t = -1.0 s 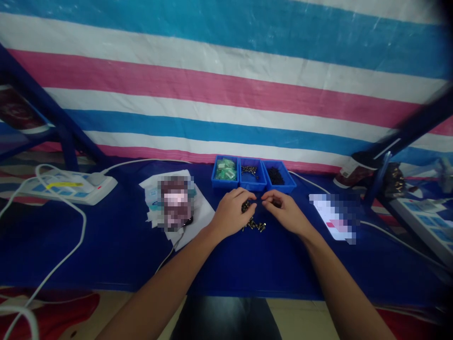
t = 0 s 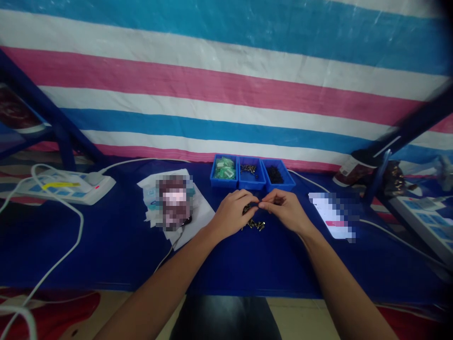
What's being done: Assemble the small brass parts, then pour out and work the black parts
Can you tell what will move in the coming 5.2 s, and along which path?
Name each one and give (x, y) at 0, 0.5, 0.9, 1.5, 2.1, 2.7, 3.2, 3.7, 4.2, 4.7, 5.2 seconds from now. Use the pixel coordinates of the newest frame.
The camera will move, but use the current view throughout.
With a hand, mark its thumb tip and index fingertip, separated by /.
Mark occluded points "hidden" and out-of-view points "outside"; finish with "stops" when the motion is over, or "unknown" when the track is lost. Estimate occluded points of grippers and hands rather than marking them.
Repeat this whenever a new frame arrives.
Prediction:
left hand: (257, 208)/(260, 204) (257, 208)/(260, 205) (255, 205)/(259, 203) (255, 201)/(257, 204) (254, 199)/(255, 203) (255, 199)/(254, 205) (254, 196)/(254, 205) (252, 195)/(253, 205) (236, 183)/(239, 195) (242, 191)/(241, 196) (242, 191)/(242, 196)
right hand: (259, 206)/(264, 204) (260, 205)/(260, 198) (261, 202)/(259, 198) (256, 204)/(258, 203) (256, 204)/(254, 202) (255, 205)/(253, 202) (254, 206)/(252, 203) (256, 202)/(253, 199) (260, 193)/(269, 177) (256, 223)/(258, 222) (256, 220)/(258, 221)

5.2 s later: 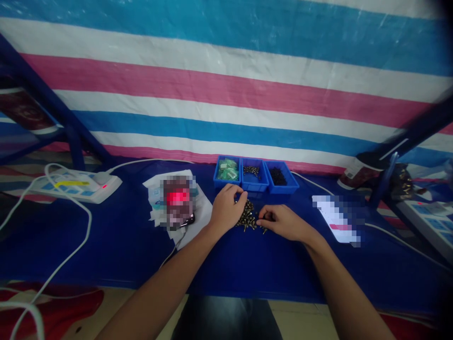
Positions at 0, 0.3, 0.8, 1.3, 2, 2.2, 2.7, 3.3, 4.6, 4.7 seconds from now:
small brass part: (258, 221) (257, 218) (260, 209) (261, 202) (258, 198) (259, 199) (256, 201) (255, 200) hidden hidden
left hand: (245, 192)/(245, 197) (245, 193)/(245, 198) (247, 194)/(246, 198) (260, 206)/(260, 213) (258, 203)/(257, 209) (257, 202)/(256, 209) (254, 203)/(253, 209) (253, 199)/(256, 201) (244, 188)/(243, 193) (243, 188)/(242, 192)
right hand: (259, 221)/(260, 222) (260, 220)/(261, 220) (265, 212)/(259, 213) (264, 197)/(261, 195) (261, 198)/(257, 198) (261, 198)/(259, 202) (259, 200)/(256, 205) (259, 200)/(255, 201) (261, 196)/(273, 178) (260, 200)/(262, 189)

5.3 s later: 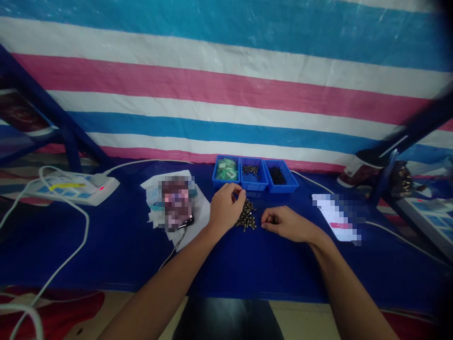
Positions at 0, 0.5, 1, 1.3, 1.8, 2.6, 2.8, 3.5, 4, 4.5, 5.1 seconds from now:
small brass part: hidden (263, 219) (260, 214) (261, 204) (262, 204) (260, 203) (259, 203) (256, 202) hidden hidden hidden
small brass part: hidden hidden hidden (263, 217) (263, 217) (263, 217) (263, 217) (263, 217) (263, 217) (262, 219) (256, 198)
left hand: (244, 191)/(243, 194) (244, 192)/(244, 195) (246, 193)/(246, 196) (255, 200)/(255, 200) (259, 208)/(261, 206) (259, 206)/(261, 209) (260, 207)/(260, 210) (253, 194)/(252, 200) (241, 186)/(242, 192) (245, 191)/(245, 194) (253, 196)/(254, 200)
right hand: (265, 226)/(263, 228) (267, 223)/(263, 221) (266, 215)/(259, 217) (264, 206)/(261, 206) (264, 206)/(265, 202) (260, 208)/(259, 199) (260, 210)/(257, 203) (260, 204)/(257, 204) (258, 185)/(261, 184) (263, 223)/(264, 219) (259, 204)/(257, 199)

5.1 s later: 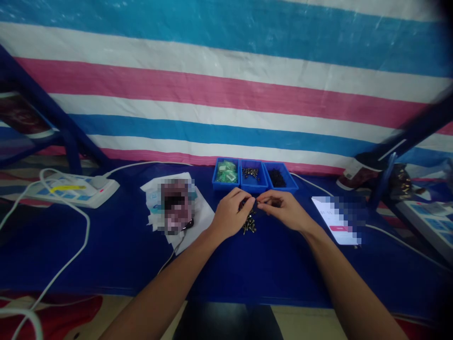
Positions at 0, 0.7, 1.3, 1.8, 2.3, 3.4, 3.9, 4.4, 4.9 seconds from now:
small brass part: hidden hidden hidden hidden (256, 211) (257, 204) stops
left hand: (253, 199)/(254, 203) (256, 199)/(257, 205) (246, 192)/(245, 199) (246, 196)/(246, 200) (247, 196)/(247, 201) (249, 198)/(250, 201) (254, 201)/(255, 203) (254, 201)/(255, 202) (255, 202)/(259, 204)
right hand: (259, 207)/(256, 202) (258, 201)/(255, 199) (261, 192)/(265, 185) (255, 215)/(254, 215) (262, 213)/(256, 215) (261, 204)/(257, 205) (261, 202)/(255, 201) (261, 202)/(256, 204) (256, 205)/(256, 202)

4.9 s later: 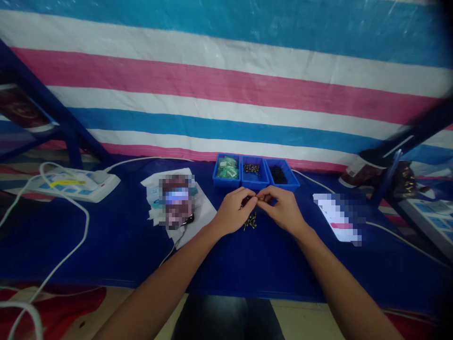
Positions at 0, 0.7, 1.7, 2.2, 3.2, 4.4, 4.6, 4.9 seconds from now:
small brass part: hidden hidden hidden (257, 208) (255, 195) stops
left hand: (256, 198)/(259, 200) (254, 195)/(256, 200) (246, 189)/(246, 194) (247, 190)/(247, 195) (254, 197)/(256, 202) (252, 202)/(249, 207) (251, 197)/(250, 205) (251, 193)/(248, 206)
right hand: (256, 201)/(256, 198) (259, 197)/(253, 195) (256, 213)/(260, 211) (258, 210)/(259, 212) (257, 193)/(257, 199) (255, 198)/(255, 204) (255, 197)/(255, 205) (255, 196)/(257, 207)

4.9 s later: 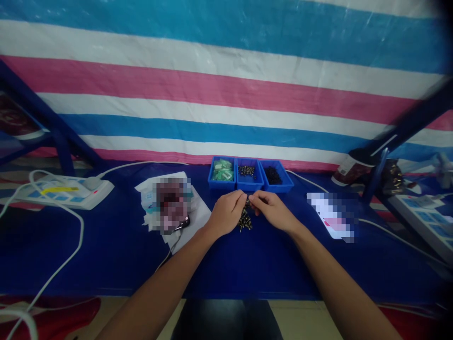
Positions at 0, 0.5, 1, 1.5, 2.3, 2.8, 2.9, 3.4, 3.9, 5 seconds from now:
small brass part: hidden hidden (247, 203) (247, 195) (246, 197) (250, 195) hidden hidden hidden hidden
left hand: (246, 195)/(243, 208) (238, 188)/(236, 197) (240, 192)/(239, 196) (245, 192)/(246, 203) (246, 192)/(246, 203) (243, 189)/(245, 201) (240, 187)/(243, 199) (238, 187)/(237, 195) (238, 189)/(237, 195) (249, 198)/(250, 201)
right hand: (249, 198)/(252, 208) (251, 200)/(250, 197) (250, 203)/(247, 204) (250, 196)/(249, 192) (248, 198)/(245, 197) (253, 193)/(253, 201) (253, 192)/(259, 207) (246, 210)/(247, 207) (250, 204)/(250, 207) (250, 200)/(250, 198)

